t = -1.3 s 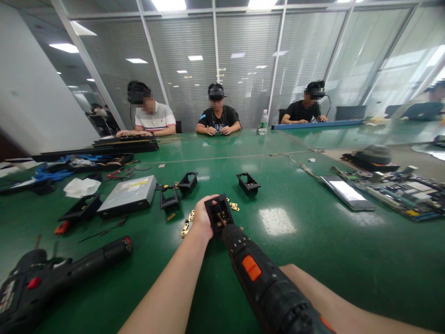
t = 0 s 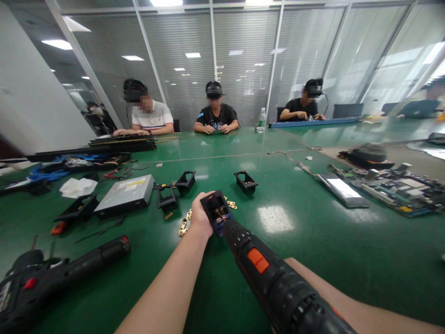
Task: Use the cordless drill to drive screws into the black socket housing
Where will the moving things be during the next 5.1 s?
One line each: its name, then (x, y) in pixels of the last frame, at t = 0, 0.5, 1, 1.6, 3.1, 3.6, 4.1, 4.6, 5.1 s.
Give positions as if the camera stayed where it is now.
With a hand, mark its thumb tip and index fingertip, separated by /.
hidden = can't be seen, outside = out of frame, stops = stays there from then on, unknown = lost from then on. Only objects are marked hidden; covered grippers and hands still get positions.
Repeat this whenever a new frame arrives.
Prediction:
black and orange cordless drill: (280, 265) (287, 257) (283, 255) (281, 270) (280, 271) (280, 270) (280, 270) (272, 267) (273, 270)
left hand: (219, 189)/(223, 191) (222, 190)/(225, 191) (223, 185)/(233, 194) (220, 183)/(229, 192) stops

